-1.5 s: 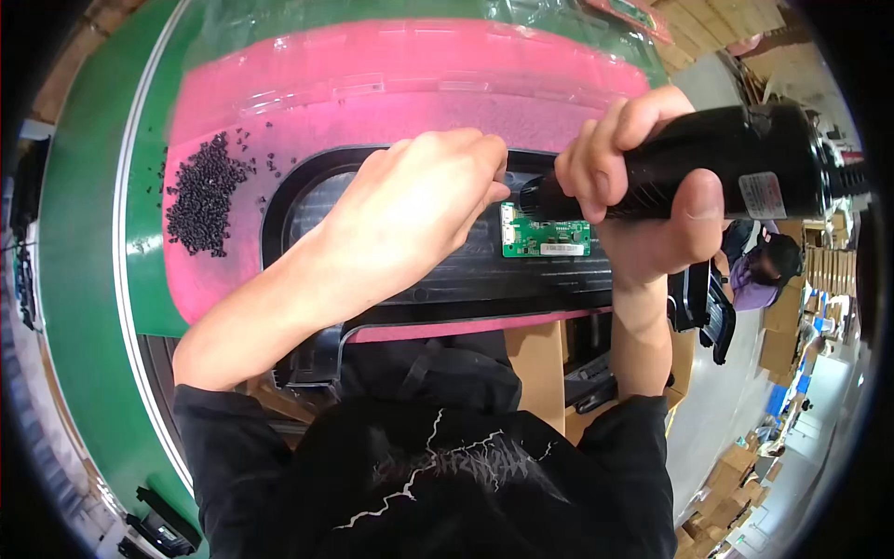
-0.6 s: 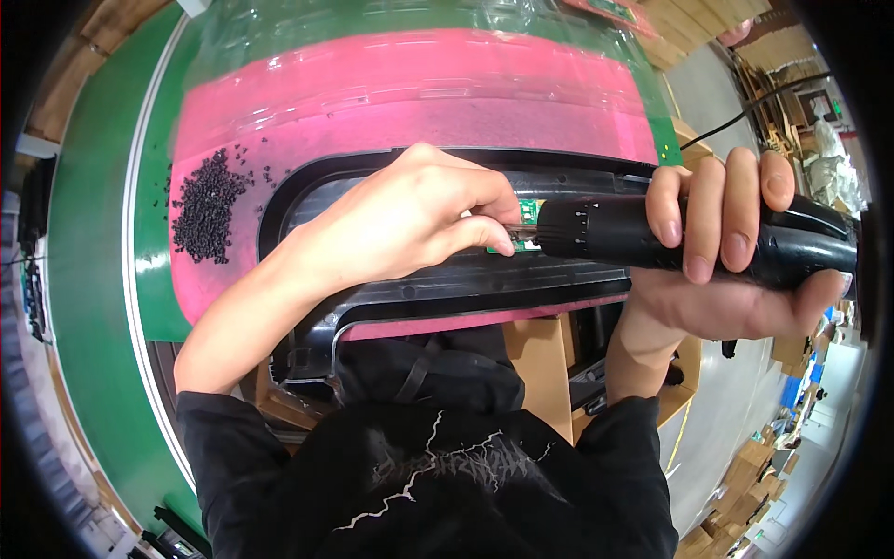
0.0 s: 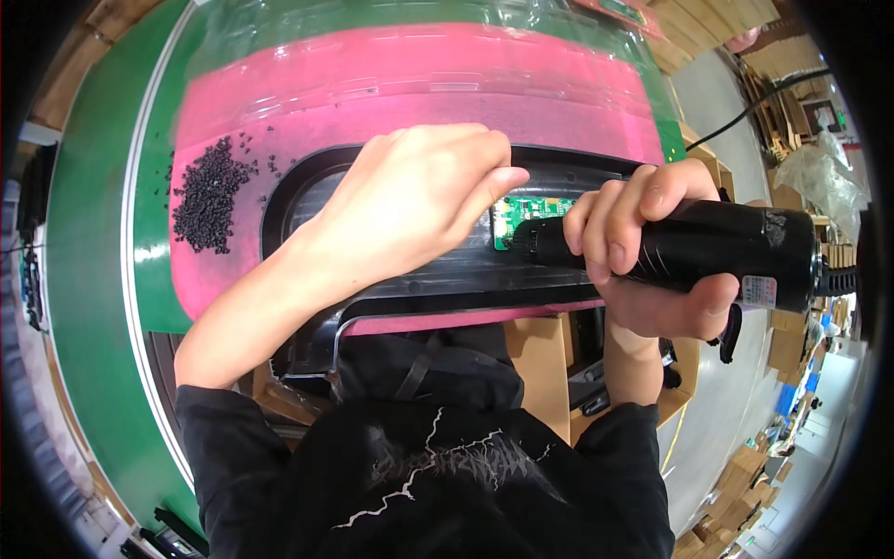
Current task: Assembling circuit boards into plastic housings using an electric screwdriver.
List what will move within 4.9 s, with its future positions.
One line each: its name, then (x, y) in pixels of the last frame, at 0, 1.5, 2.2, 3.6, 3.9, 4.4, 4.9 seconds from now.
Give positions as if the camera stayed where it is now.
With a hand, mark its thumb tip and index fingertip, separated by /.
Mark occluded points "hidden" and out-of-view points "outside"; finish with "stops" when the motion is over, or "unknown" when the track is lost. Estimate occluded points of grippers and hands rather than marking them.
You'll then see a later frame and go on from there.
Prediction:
black electric screwdriver: (670, 249) (733, 244) (724, 211) (618, 125) stops
black plastic housing with circuit board: (468, 252) (468, 252) (468, 252) (36, 304) (75, 330) (73, 366) (86, 398)
black plastic housing: (728, 328) (728, 328) (728, 328) (701, 300) (703, 303) (725, 329) (628, 290)
left hand: (505, 178)/(485, 170) (532, 250)/(500, 152) (451, 126)/(462, 73) (53, 406)/(48, 388) (70, 372)/(73, 352) (71, 335)/(53, 326) (482, 263)/(502, 148)
right hand: (760, 306)/(655, 187) (786, 266)/(733, 186) (762, 232)/(691, 167) (697, 299)/(694, 339) (680, 307)/(677, 314) (707, 342)/(706, 345) (671, 359)/(666, 330)

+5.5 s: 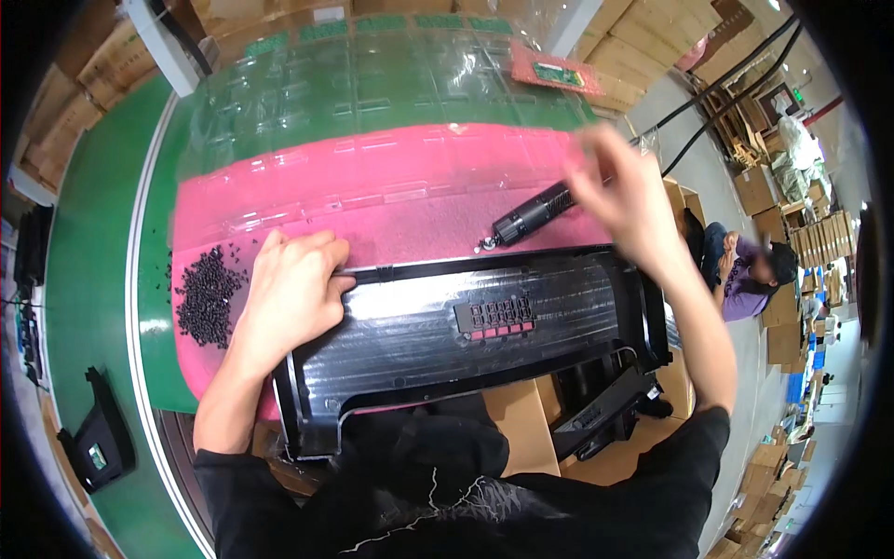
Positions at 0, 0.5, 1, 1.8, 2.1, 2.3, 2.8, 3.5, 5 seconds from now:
black electric screwdriver: (548, 207) (548, 207) (548, 207) (548, 207) (548, 207) (548, 207) (548, 207) (555, 182) (638, 404)
green circuit board: (556, 73) (554, 75) (466, 137) (531, 288) (498, 311) (497, 310) (495, 312) (504, 311) (503, 312)
left hand: (343, 283)/(328, 273) (371, 282)/(346, 272) (412, 285)/(366, 156) (474, 317)/(485, 253) (456, 339)/(460, 287) (453, 339)/(458, 290) (450, 341)/(457, 291) (464, 329)/(463, 283) (483, 339)/(484, 321)
right hand: (575, 174)/(578, 153) (572, 84)/(555, 56) (478, 154)/(488, 58) (559, 327)/(585, 259) (538, 330)/(546, 283) (534, 329)/(540, 286) (533, 329)/(540, 288) (605, 127)/(604, 128) (746, 487)/(762, 384)

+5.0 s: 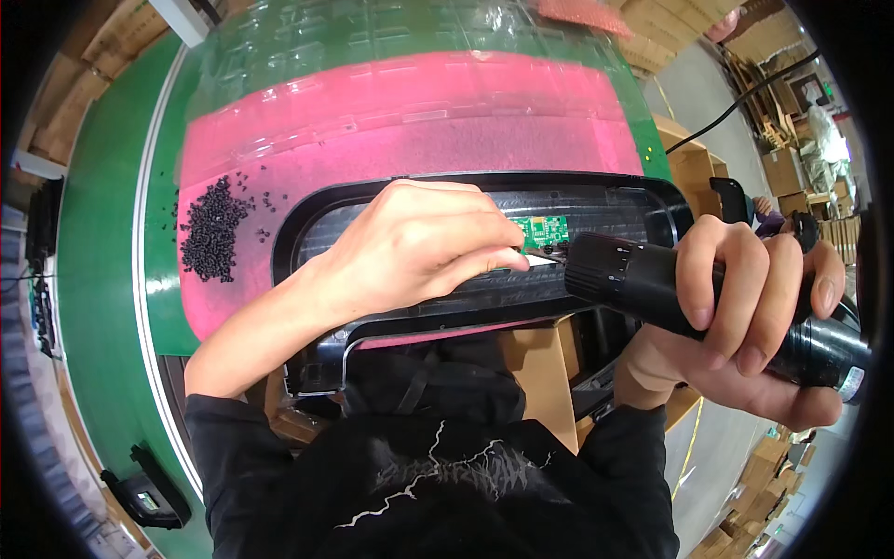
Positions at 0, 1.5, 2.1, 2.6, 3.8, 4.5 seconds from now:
black electric screwdriver: (705, 300) (691, 193) (679, 184) (677, 184) (634, 261) (631, 263)
left hand: (504, 261)/(505, 239) (487, 263)/(492, 249) (465, 255)/(485, 242) (470, 250)/(482, 241) (499, 245)/(502, 227) (501, 257)/(497, 234)
right hand: (806, 435)/(823, 299) (755, 219)/(662, 145) (737, 200)/(646, 137) (729, 216)/(632, 139) (762, 425)/(735, 241) (769, 415)/(748, 253)

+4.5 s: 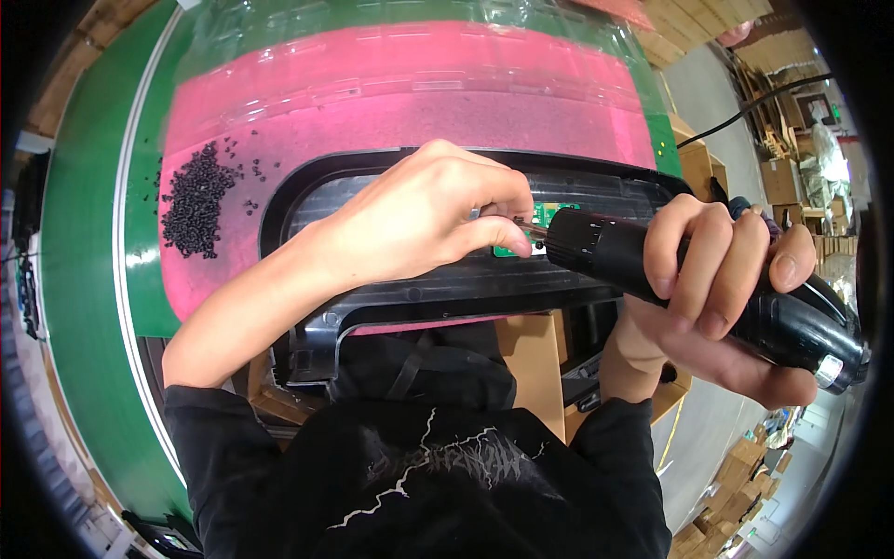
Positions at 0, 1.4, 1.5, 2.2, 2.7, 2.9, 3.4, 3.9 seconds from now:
black electric screwdriver: (705, 279) (681, 234) (679, 236) (671, 201) (659, 180) (643, 176) (704, 243) (708, 274)
left hand: (515, 243)/(513, 217) (495, 206)/(502, 193) (495, 207)/(502, 195) (498, 181)/(497, 168) (490, 181)/(491, 167) (491, 182)/(492, 167) (511, 211)/(512, 196) (518, 235)/(524, 216)
right hand: (786, 433)/(792, 276) (792, 362)/(722, 182) (791, 362)/(722, 181) (759, 307)/(658, 147) (752, 218)/(615, 121) (698, 206)/(586, 122) (814, 371)/(778, 200) (794, 425)/(797, 258)

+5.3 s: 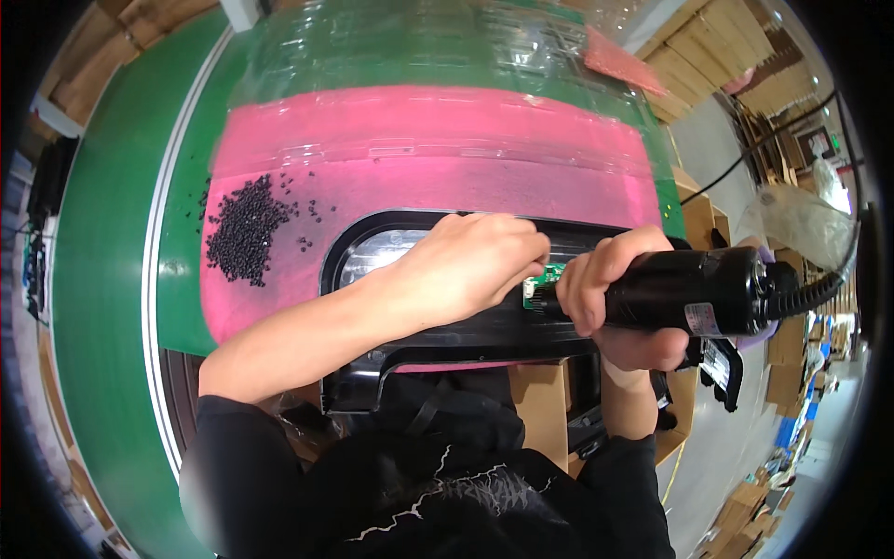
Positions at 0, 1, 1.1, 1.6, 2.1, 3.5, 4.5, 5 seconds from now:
black electric screwdriver: (664, 291) (716, 293) (715, 293) (701, 265) (619, 194) stops
black plastic housing: (496, 314) (496, 314) (496, 314) (497, 293) (478, 279) (95, 315) (97, 392) (97, 392)
black plastic housing: hidden hidden hidden hidden (774, 390) (757, 373) (513, 315) (507, 326)
green circuit board: (545, 284) (545, 284) (545, 284) (554, 287) (482, 287) hidden (93, 403) (93, 403)
left hand: (532, 273)/(532, 260) (527, 268)/(544, 256) (528, 265)/(544, 256) (445, 225)/(454, 186) (322, 277)/(330, 258) (77, 298)/(68, 277) (389, 251)/(393, 226) (410, 255)/(413, 238)
right hand: (692, 364)/(617, 258) (763, 327)/(698, 255) (757, 322)/(693, 257) (739, 260)/(692, 231) (759, 274)/(763, 251) (733, 396)/(734, 387) (552, 106)/(550, 81) (532, 14)/outside

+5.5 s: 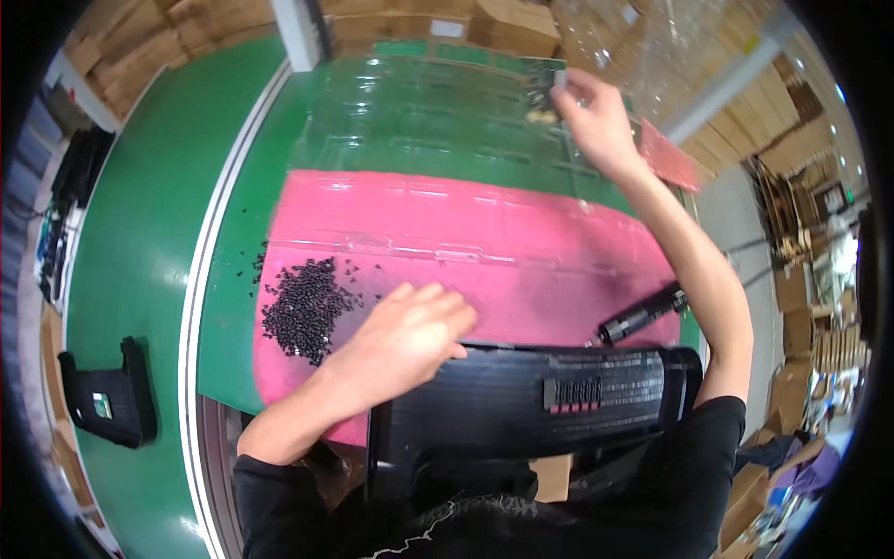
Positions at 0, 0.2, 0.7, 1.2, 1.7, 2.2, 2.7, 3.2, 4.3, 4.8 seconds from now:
black electric screwdriver: (647, 312) (647, 312) (647, 312) (647, 312) (647, 312) (647, 312) (647, 312) (619, 254) (654, 381) (630, 389)
black plastic housing: (531, 405) (509, 380) stops
green circuit board: (545, 91) (549, 256) (598, 367) (552, 376) (555, 377) (551, 378) (550, 376) (551, 375) (544, 380) (544, 380)
left hand: (462, 352)/(461, 322) (514, 342)/(504, 250) (552, 379)/(596, 325) (509, 395)/(528, 354) (511, 399)/(529, 359) (507, 396)/(529, 357) (504, 395)/(528, 351) (516, 389)/(530, 344) (525, 378)/(534, 351) (512, 351)/(516, 344)
right hand: (561, 91)/(556, 85) (570, 257)/(557, 243) (624, 396)/(670, 347) (575, 399)/(591, 360) (578, 403)/(594, 365) (577, 399)/(592, 361) (657, 336)/(692, 298) (639, 226)/(631, 225) (749, 394)/(717, 317) (728, 405)/(694, 328)

